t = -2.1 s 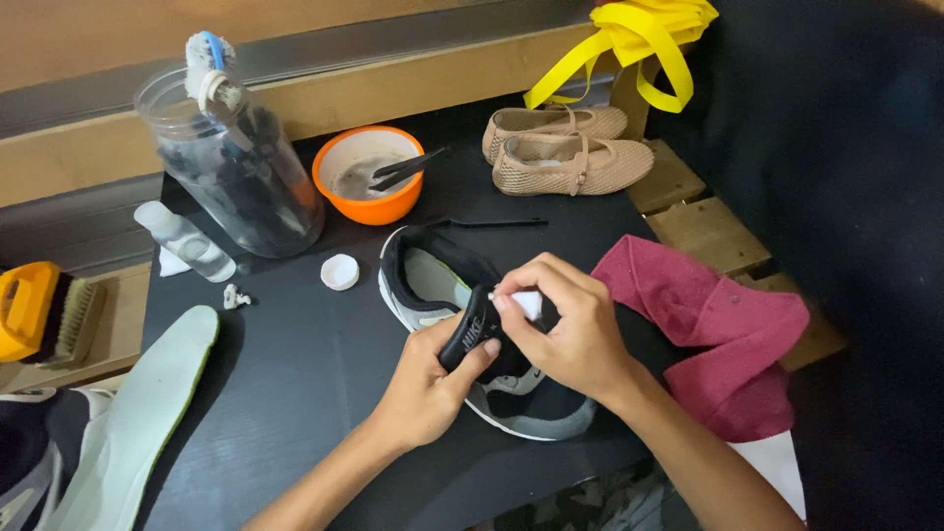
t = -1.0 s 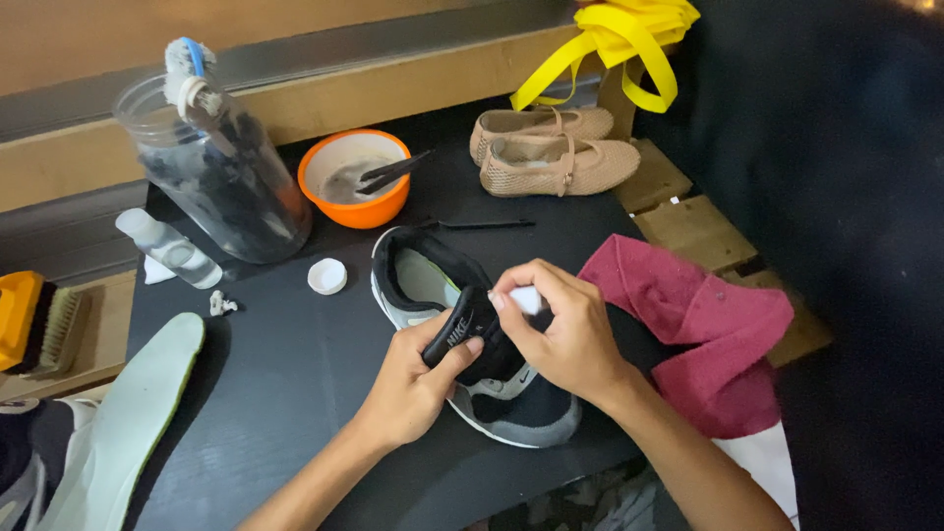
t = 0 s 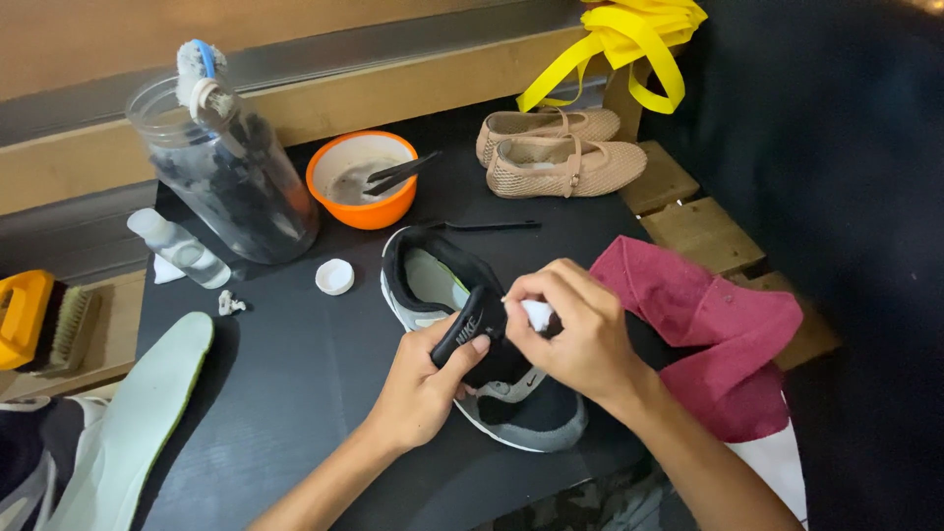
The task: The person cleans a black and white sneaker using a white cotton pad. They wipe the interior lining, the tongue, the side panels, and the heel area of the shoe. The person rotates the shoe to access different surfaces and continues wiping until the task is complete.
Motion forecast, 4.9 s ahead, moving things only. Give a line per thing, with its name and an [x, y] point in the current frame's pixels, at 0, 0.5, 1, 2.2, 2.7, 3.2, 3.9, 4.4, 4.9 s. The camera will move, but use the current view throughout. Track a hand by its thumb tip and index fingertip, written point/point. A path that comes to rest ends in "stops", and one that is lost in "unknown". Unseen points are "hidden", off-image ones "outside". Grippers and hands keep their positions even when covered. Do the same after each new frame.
white cotton pad: [535, 313] [517, 326] [496, 344] [494, 328] [501, 322] [510, 335] [507, 306] [483, 318] [481, 337]
left hand: [483, 339]/[471, 365] [473, 348]/[476, 359] [467, 348]/[477, 356] [462, 358]/[469, 363] [460, 358]/[461, 365] [457, 358]/[462, 368] [449, 352]/[471, 373] [419, 321]/[482, 356] [418, 300]/[494, 314]
right hand: [513, 292]/[517, 302] [496, 312]/[500, 320] [471, 331]/[478, 339] [470, 322]/[475, 324] [478, 316]/[480, 312] [488, 324]/[490, 325] [481, 293]/[490, 299] [459, 309]/[459, 309] [458, 330]/[458, 326]

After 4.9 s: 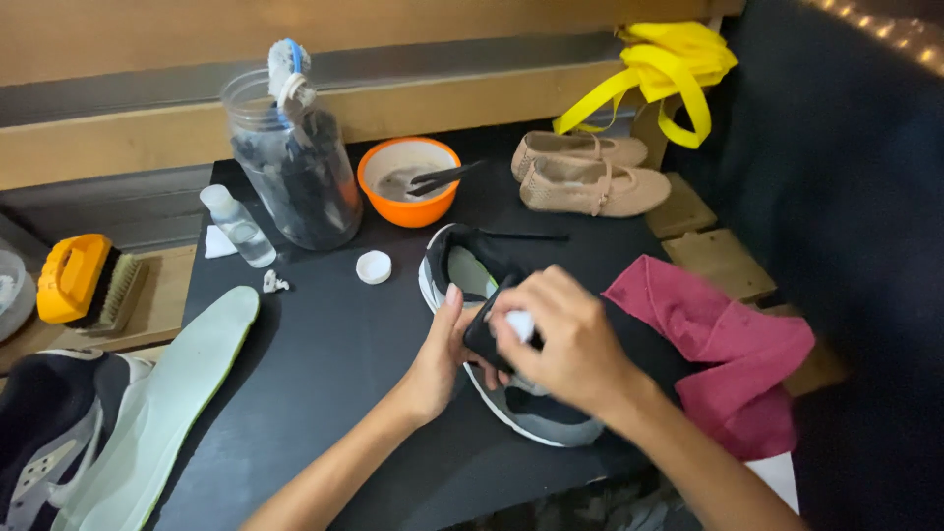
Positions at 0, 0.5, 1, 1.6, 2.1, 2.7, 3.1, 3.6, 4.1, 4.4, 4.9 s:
black, white and gray Nike sneaker: [504, 338] [500, 336] [498, 337] [498, 332] [499, 331] [503, 329] [500, 327] [499, 327] [493, 320] stops
white cotton pad: [519, 324] [517, 326] [524, 335] [512, 322] [518, 314] [526, 312] [547, 312] [528, 295] [509, 300] [498, 325] [497, 332]
left hand: [457, 290]/[522, 311] [475, 294]/[513, 322] [478, 295]/[506, 327] [484, 292]/[519, 331] [473, 288]/[513, 331] [471, 327]/[483, 340] [469, 328]/[481, 345] [466, 319]/[477, 348] [460, 303]/[472, 342] [459, 306]/[476, 346] [460, 308]/[486, 353]
right hand: [498, 317]/[498, 312] [495, 317]/[498, 316] [509, 331]/[511, 329] [493, 317]/[498, 316] [501, 311]/[508, 311] [506, 306]/[510, 302] [526, 301]/[528, 305] [510, 290]/[511, 291] [489, 287]/[495, 295] [473, 315]/[485, 322] [478, 317]/[489, 326]

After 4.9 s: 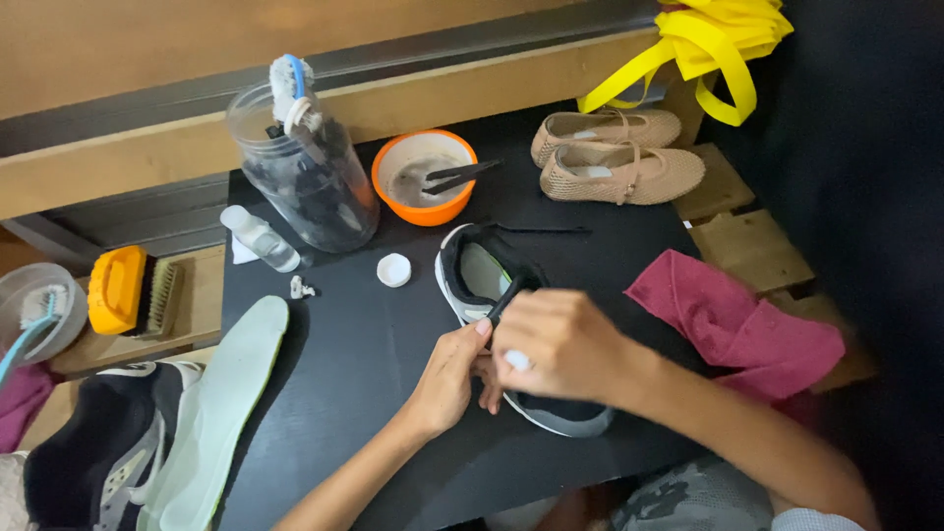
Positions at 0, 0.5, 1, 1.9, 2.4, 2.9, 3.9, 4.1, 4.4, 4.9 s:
white cotton pad: [518, 360] [538, 323] [519, 359] [544, 335] [538, 338] [533, 341] [536, 333] [541, 314] [529, 331] [532, 336]
left hand: [482, 324]/[508, 366] [487, 324]/[507, 357] [488, 324]/[505, 370] [487, 324]/[514, 353] [483, 329]/[512, 353] [484, 331]/[522, 344] [485, 332]/[519, 351] [485, 334]/[525, 346] [486, 336]/[525, 313] [490, 338]/[519, 293]
right hand: [499, 343]/[510, 355] [526, 303]/[536, 315] [501, 342]/[515, 356] [514, 339]/[519, 335] [517, 345]/[511, 347] [513, 336]/[512, 330] [516, 322]/[520, 327] [520, 305]/[530, 311] [507, 328]/[502, 320] [510, 330]/[503, 334]

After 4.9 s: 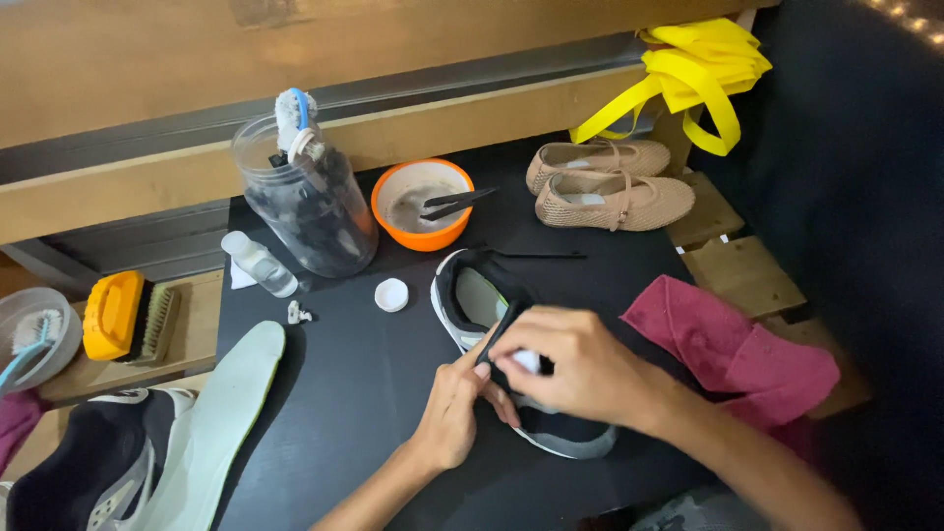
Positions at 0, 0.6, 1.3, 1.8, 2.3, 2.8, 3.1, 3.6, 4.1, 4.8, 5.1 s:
black, white and gray Nike sneaker: [519, 355] [523, 356] [522, 355] [522, 371] [518, 378] stops
white cotton pad: [525, 360] [529, 343] [533, 342] [543, 337] [550, 307] [533, 359] [537, 345] stops
left hand: [484, 363]/[513, 317] [520, 379]/[510, 311] [518, 377]/[517, 320] [499, 386]/[511, 339] [505, 381]/[498, 382] [499, 384]/[476, 393] stops
right hand: [503, 354]/[497, 358] [511, 333]/[505, 337] [511, 331]/[512, 338] [519, 325]/[523, 332] [530, 296]/[530, 304] [507, 353]/[512, 357] [510, 333]/[518, 341] [515, 329]/[521, 336] [505, 324]/[512, 329] [501, 336]/[509, 341] [506, 330]/[514, 332]

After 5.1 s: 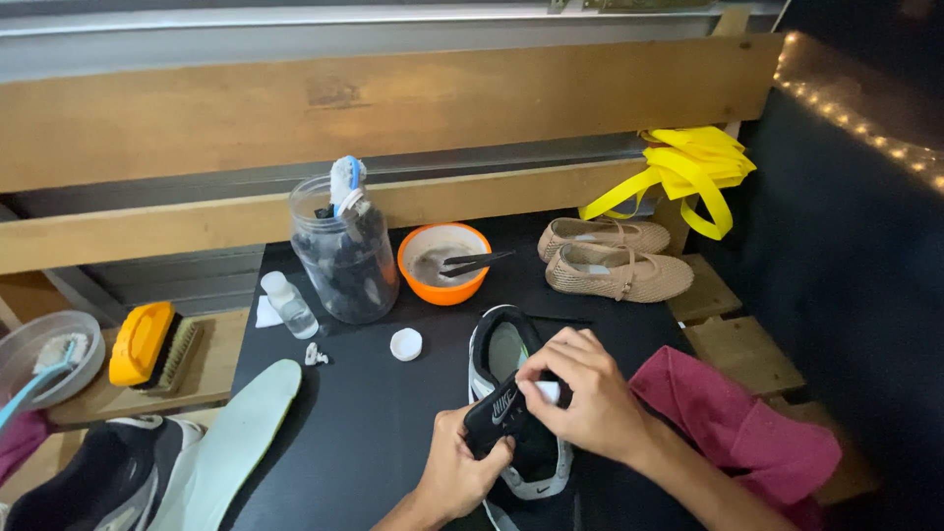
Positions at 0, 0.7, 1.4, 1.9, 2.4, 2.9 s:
white cotton pad: [547, 391] [551, 385] [538, 406] [531, 427] [758, 489] [557, 398]
left hand: [510, 437]/[485, 446] [511, 438]/[484, 449] [509, 440]/[485, 448] [515, 435]/[493, 447] [510, 442]/[532, 408] [512, 442]/[531, 391]
right hand: [521, 380]/[528, 383] [524, 374]/[530, 380] [504, 394]/[513, 402] [499, 414]/[509, 418] [767, 506]/[755, 463] [532, 387]/[535, 390]

